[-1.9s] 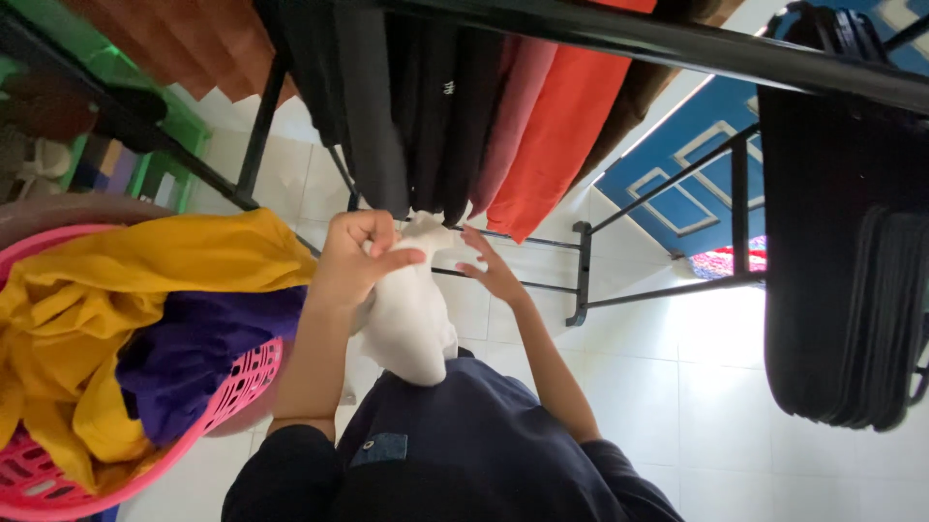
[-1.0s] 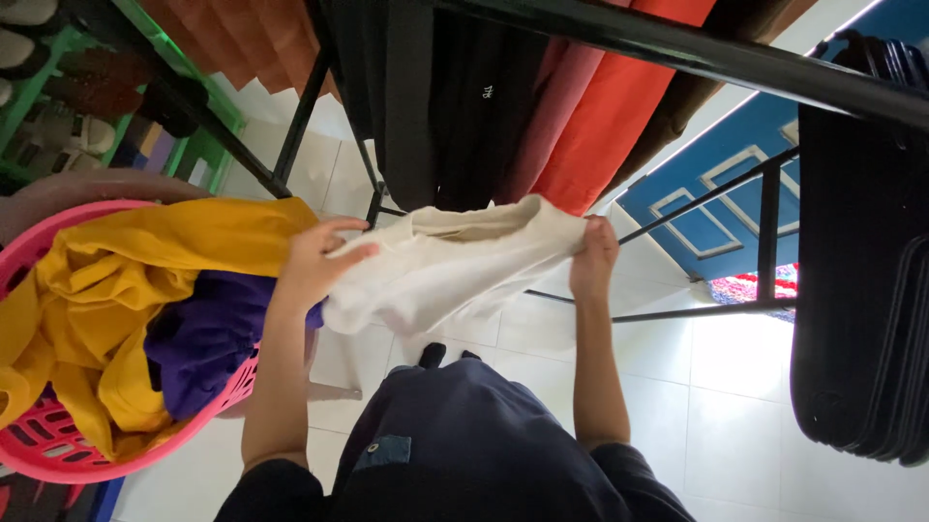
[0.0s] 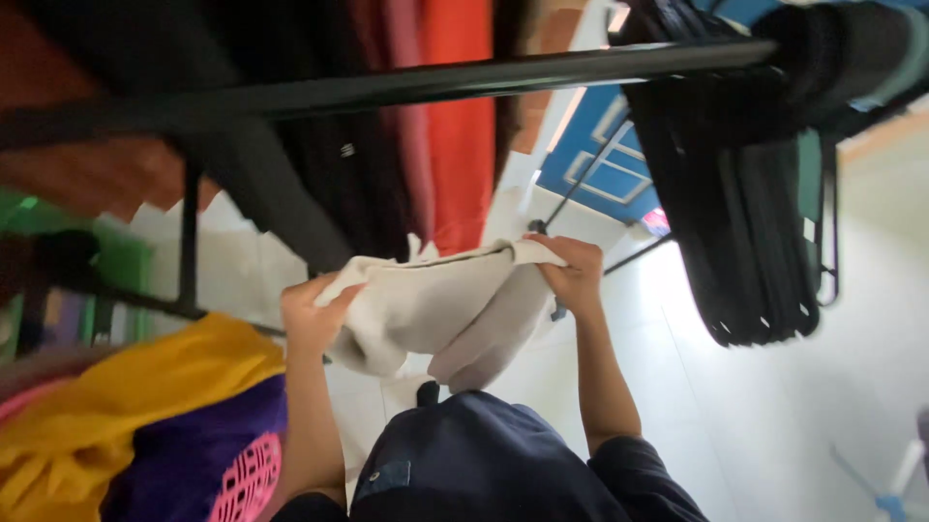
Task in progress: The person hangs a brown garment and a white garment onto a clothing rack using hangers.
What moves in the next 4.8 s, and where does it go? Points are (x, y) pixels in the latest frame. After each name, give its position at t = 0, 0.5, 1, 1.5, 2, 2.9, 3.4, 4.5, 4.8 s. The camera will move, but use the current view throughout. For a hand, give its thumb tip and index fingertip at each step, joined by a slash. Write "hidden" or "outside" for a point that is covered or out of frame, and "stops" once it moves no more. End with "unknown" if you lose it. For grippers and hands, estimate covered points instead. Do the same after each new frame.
white shirt: (447, 304) (487, 323) (514, 322) (499, 344) (491, 337) (419, 327) (406, 333) (406, 341) (384, 352)
black plastic hanger: hidden hidden hidden (697, 188) (691, 190) (581, 258) (527, 204) (645, 213) (607, 242)
left hand: (361, 287)/(351, 276) (479, 290)/(487, 269) (509, 288)/(510, 270) (504, 302)/(513, 282) (497, 295)/(506, 276) (409, 282)/(403, 268) (400, 283)/(389, 271) (398, 294)/(389, 281) (378, 303)/(368, 291)
right hand: (534, 257)/(531, 236) (600, 265)/(614, 254) (644, 245)/(704, 216) (698, 234)/(725, 200) (694, 233)/(704, 215) (614, 303)/(609, 278) (542, 241)/(540, 230) (545, 276)/(534, 269) (539, 280)/(543, 266)

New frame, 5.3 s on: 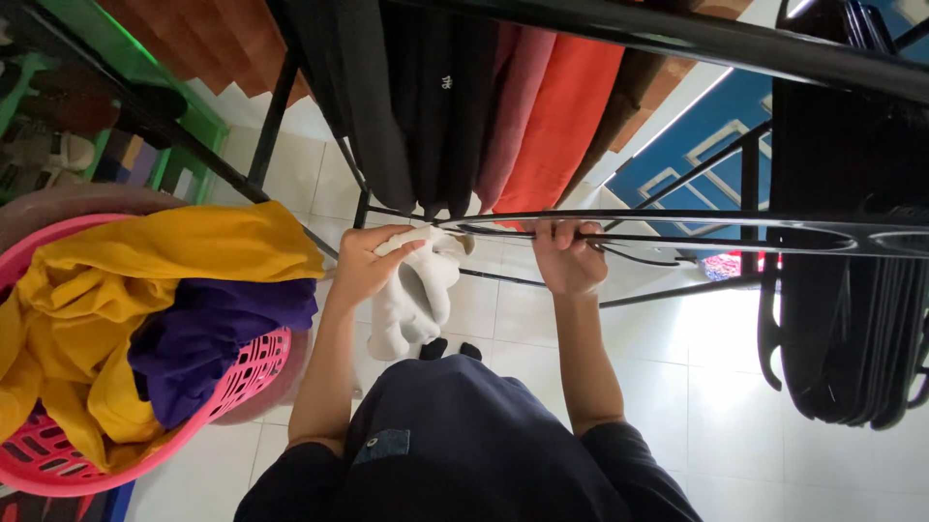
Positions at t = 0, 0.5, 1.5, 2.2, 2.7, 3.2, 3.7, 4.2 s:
white shirt: (414, 294) (414, 293) (409, 290) (427, 291) (412, 292) (411, 297) (419, 277) (434, 278)
black plastic hanger: (675, 235) (649, 237) (463, 229) (466, 235) (457, 230) (465, 224) (458, 229) (464, 232)
left hand: (420, 244)/(415, 230) (422, 245)/(415, 229) (391, 240)/(387, 235) (397, 249)/(386, 247) (405, 240)/(401, 227) (425, 240)/(422, 223) (393, 219)/(393, 211) (412, 220)/(415, 210)
right hand: (584, 248)/(591, 233) (579, 248)/(584, 234) (480, 243)/(469, 239) (521, 265)/(519, 258) (541, 249)/(530, 206) (473, 235)/(480, 206) (469, 236)/(464, 219) (476, 245)/(466, 226)

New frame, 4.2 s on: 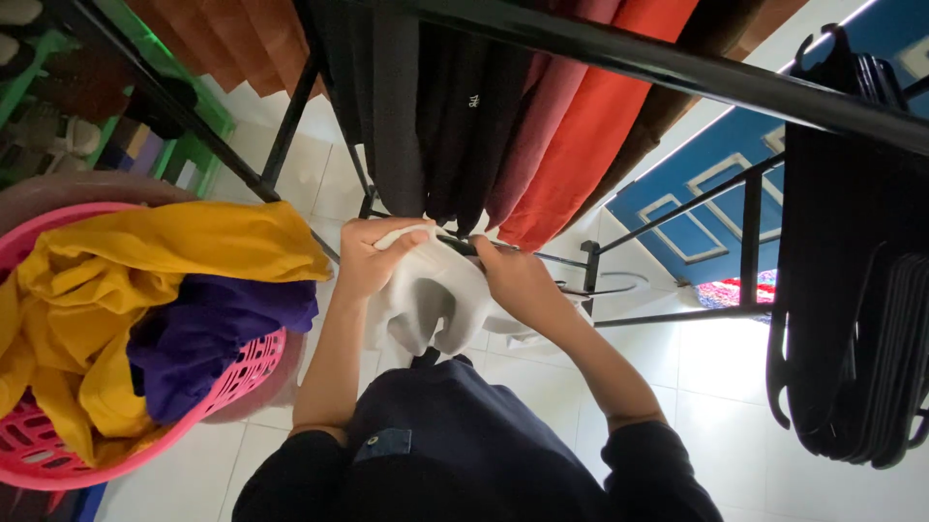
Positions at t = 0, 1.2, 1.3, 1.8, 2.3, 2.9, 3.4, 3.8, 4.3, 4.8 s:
white shirt: (440, 293) (431, 293) (431, 291) (449, 289) (483, 284) (468, 285) (467, 294) stops
black plastic hanger: (472, 249) (492, 250) (491, 247) (512, 244) (500, 253) (467, 236) (468, 243) (466, 246) (465, 249) (467, 254)
left hand: (423, 235)/(426, 225) (453, 248)/(441, 232) (445, 245)/(436, 234) (365, 227)/(357, 217) (439, 228)/(427, 213) (422, 222)/(415, 214) (462, 261)/(453, 236) (478, 272)/(479, 263) (469, 267)/(472, 259) (465, 267)/(461, 253)
right hand: (483, 263)/(474, 244) (577, 236)/(575, 225) (571, 226)/(554, 229) (600, 220)/(590, 214) (515, 250)/(520, 243) (467, 226)/(469, 215) (477, 233)/(479, 225) (469, 242)/(469, 233) (468, 256)/(477, 216) (572, 232)/(579, 257)

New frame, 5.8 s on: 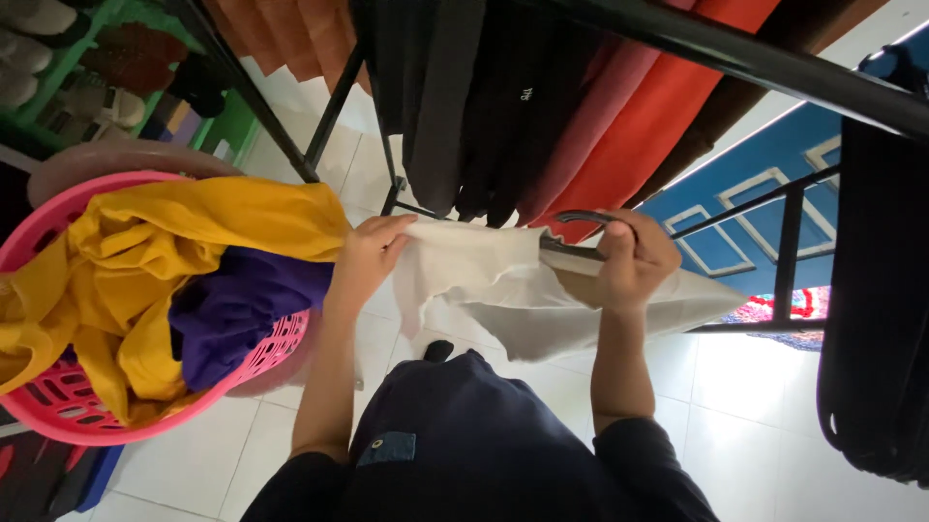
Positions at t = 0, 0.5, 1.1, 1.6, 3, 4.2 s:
white shirt: (515, 297) (506, 273) (512, 297) (524, 292) (502, 278) (537, 281)
black plastic hanger: (581, 251) (598, 263) (578, 261) (593, 264) (594, 269) (620, 253)
left hand: (412, 244)/(415, 217) (380, 223)/(395, 202) (399, 231)/(398, 205) (402, 214)/(397, 204) (380, 175)/(383, 167) (437, 228)/(421, 177)
right hand: (617, 217)/(609, 218) (641, 238)/(628, 232) (618, 235)/(610, 226) (646, 243)/(640, 230) (642, 266)/(619, 253) (696, 219)/(684, 202)

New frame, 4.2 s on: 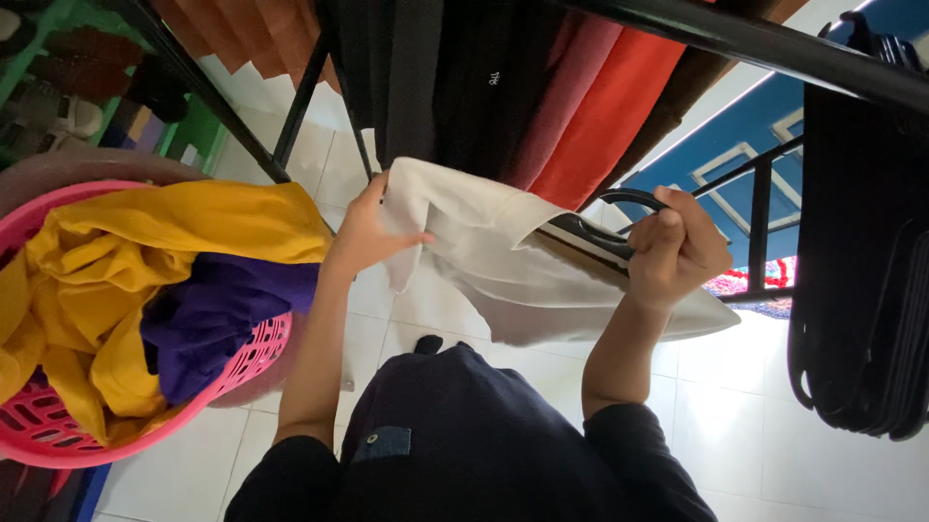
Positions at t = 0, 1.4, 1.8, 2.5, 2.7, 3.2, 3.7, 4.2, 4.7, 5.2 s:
white shirt: (523, 273) (550, 292) (529, 274) (535, 275) (556, 273) (543, 256) (526, 271) (517, 276) (493, 265) (506, 258)
black plastic hanger: (602, 241) (601, 254) (617, 258) (634, 245) (662, 241) (622, 229) (513, 217) (512, 230) (494, 213) (449, 192)
left hand: (421, 225)/(402, 174) (412, 220)/(381, 169) (369, 171)/(373, 160) (386, 206)/(381, 185) (392, 228)/(394, 201) (407, 175)/(396, 137) (483, 224)/(475, 201) (513, 247)/(507, 217) (481, 212)/(474, 205) (423, 207)/(405, 188)
right hand: (675, 204)/(663, 188) (667, 216)/(658, 202) (698, 222)/(682, 209) (752, 230)/(738, 200) (784, 221)/(763, 192) (739, 195)/(716, 172) (538, 169)/(531, 159) (532, 182)/(523, 171) (544, 262)/(586, 142) (663, 222)/(657, 207)

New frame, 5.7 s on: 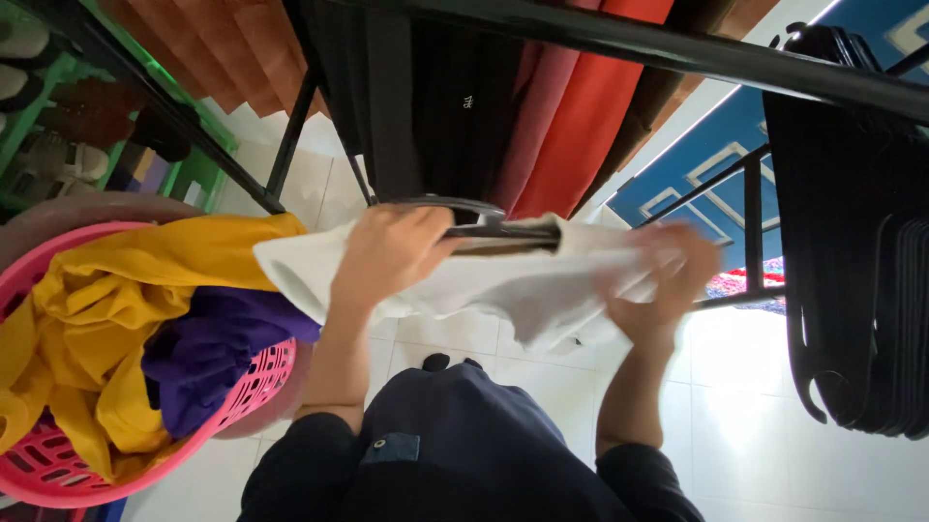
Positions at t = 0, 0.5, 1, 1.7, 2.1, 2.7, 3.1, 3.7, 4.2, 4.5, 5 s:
white shirt: (486, 283) (500, 286) (536, 268) (542, 268) (546, 274) (557, 267) (541, 278) (540, 276) (545, 268) (528, 267) (520, 267)
black plastic hanger: (479, 229) (523, 229) (597, 215) (627, 210) (631, 217) (599, 200) (592, 217) (574, 213) (564, 209) (564, 209) (548, 199)
left hand: (462, 244)/(437, 232) (495, 240)/(486, 222) (378, 185)/(358, 152) (364, 178)/(354, 172) (333, 186)/(333, 171) (439, 196)/(416, 163) (423, 216)/(403, 179) (393, 200)/(389, 172) (466, 212)/(436, 164) (451, 204)/(409, 174) (455, 198)/(407, 173)
right hand: (597, 263)/(636, 239) (569, 236)/(585, 221) (631, 229)/(658, 215) (664, 220)/(708, 202) (679, 235)/(735, 209) (632, 220)/(700, 209) (618, 226)/(676, 211) (620, 233)/(714, 239) (617, 226)/(711, 232) (620, 231)/(718, 249) (580, 220)/(654, 188)

